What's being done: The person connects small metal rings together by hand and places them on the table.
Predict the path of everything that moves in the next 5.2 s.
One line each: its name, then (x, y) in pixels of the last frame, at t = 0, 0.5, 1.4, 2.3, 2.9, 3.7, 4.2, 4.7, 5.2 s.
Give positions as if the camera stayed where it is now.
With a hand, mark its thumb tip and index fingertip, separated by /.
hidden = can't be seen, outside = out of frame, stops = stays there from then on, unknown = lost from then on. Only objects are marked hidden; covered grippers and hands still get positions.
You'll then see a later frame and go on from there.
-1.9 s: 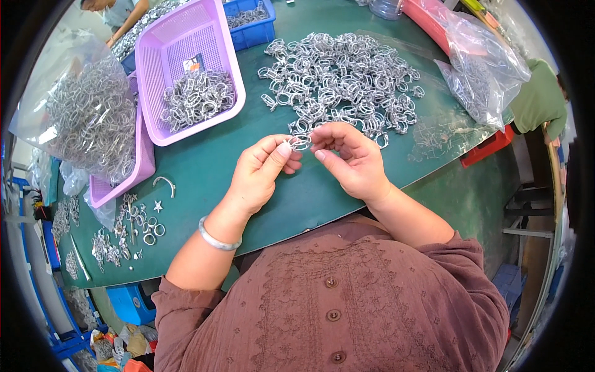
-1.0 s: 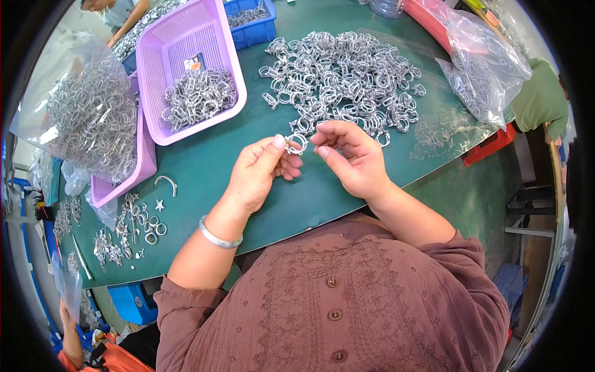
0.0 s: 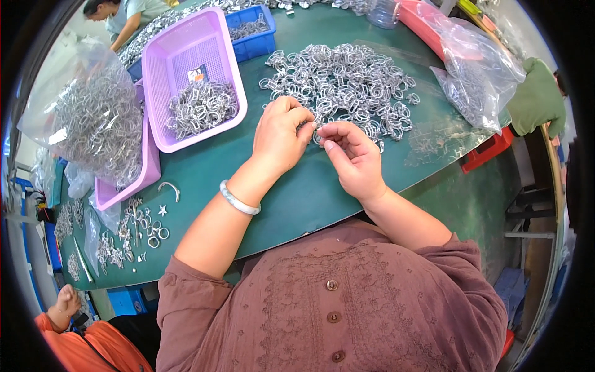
silver metal ring: (317, 136) (302, 130) (305, 145) (312, 144) (313, 146) (312, 145) (311, 146) hidden hidden
left hand: (311, 126)/(311, 116) (286, 122)/(295, 128) (294, 137)/(308, 131) (311, 154)/(314, 132) (305, 151)/(317, 131) (303, 151)/(317, 132) (301, 149)/(317, 127) (303, 151)/(304, 131) (296, 146)/(295, 136)
right hand: (326, 145)/(323, 131) (316, 155)/(317, 128) (315, 156)/(313, 147) (316, 158)/(315, 154) (320, 152)/(322, 140) (319, 151)/(318, 140) (320, 152)/(317, 139) (283, 48)/(284, 40) (284, 74)/(274, 65)

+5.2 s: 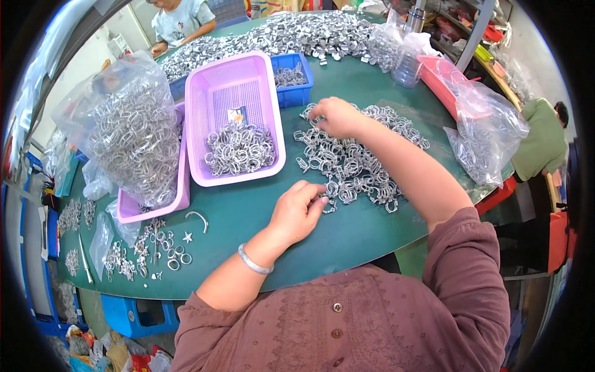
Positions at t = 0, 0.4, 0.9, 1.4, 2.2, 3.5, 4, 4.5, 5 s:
silver metal ring: hidden hidden (327, 165) (317, 179) stops
left hand: (324, 199)/(325, 190) (331, 202)/(331, 193) (322, 187)/(308, 162) (316, 186)/(314, 167) (318, 187)/(317, 164) (317, 186)/(316, 172) (314, 186)/(316, 170) unknown
right hand: (318, 128)/(310, 117) (324, 125)/(322, 124) (327, 158)/(325, 152) (326, 177)/(321, 172) (326, 184)/(325, 173) (327, 186)/(326, 176) unknown

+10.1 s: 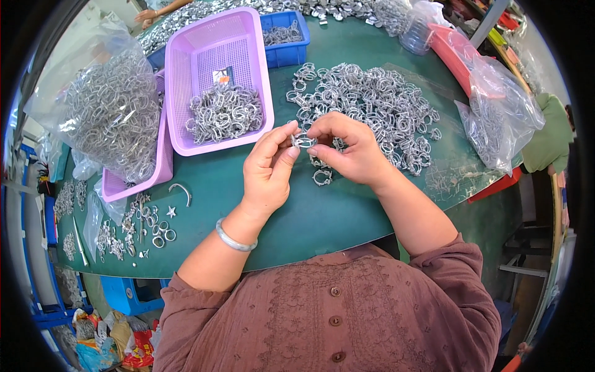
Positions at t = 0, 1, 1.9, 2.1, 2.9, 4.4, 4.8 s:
silver metal ring with stars: hidden hidden hidden hidden hidden (319, 136) (309, 147)
left hand: (295, 150)/(292, 124) (299, 152)/(286, 115) (290, 142)/(294, 122) (289, 141)/(300, 127) (283, 140)/(304, 136) (311, 163)/(303, 140) (313, 161)/(304, 139)
right hand: (313, 150)/(313, 136) (313, 154)/(312, 123) (318, 145)/(312, 121) (320, 142)/(311, 121) (323, 139)/(312, 123) (324, 136)/(323, 133) (313, 144)/(309, 142)

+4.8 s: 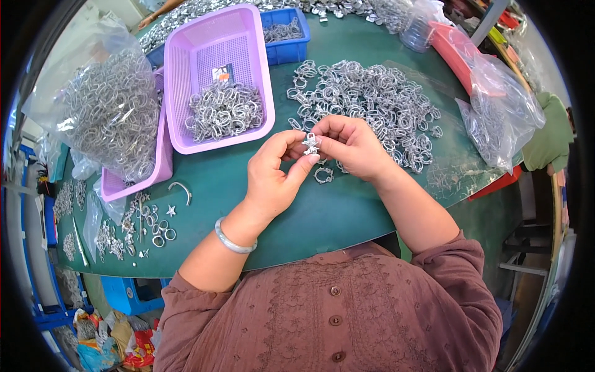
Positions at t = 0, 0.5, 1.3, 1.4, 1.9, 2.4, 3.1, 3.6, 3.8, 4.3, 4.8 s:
left hand: (315, 158)/(305, 137) (304, 153)/(307, 132) (298, 152)/(306, 127) (300, 153)/(306, 127) (298, 153)/(302, 122) (304, 153)/(297, 135) (303, 155)/(284, 111) unknown
right hand: (314, 141)/(310, 139) (312, 146)/(310, 145) (311, 151)/(307, 142) (312, 151)/(307, 140) (312, 149)/(305, 135) (316, 144)/(312, 131) (317, 144)/(311, 127) (319, 140)/(313, 129) (319, 141)/(312, 131) (317, 141)/(312, 133) (322, 138)/(316, 131)

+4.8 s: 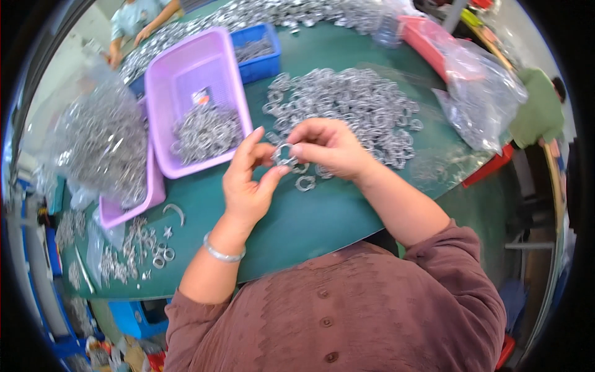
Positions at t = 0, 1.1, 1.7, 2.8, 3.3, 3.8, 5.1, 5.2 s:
left hand: (284, 170)/(259, 129) (268, 164)/(266, 143) (276, 167)/(275, 148) (280, 165)/(279, 150) (280, 166)/(278, 150) (280, 167)/(278, 152) (290, 170)/(283, 151) (289, 170)/(282, 151)

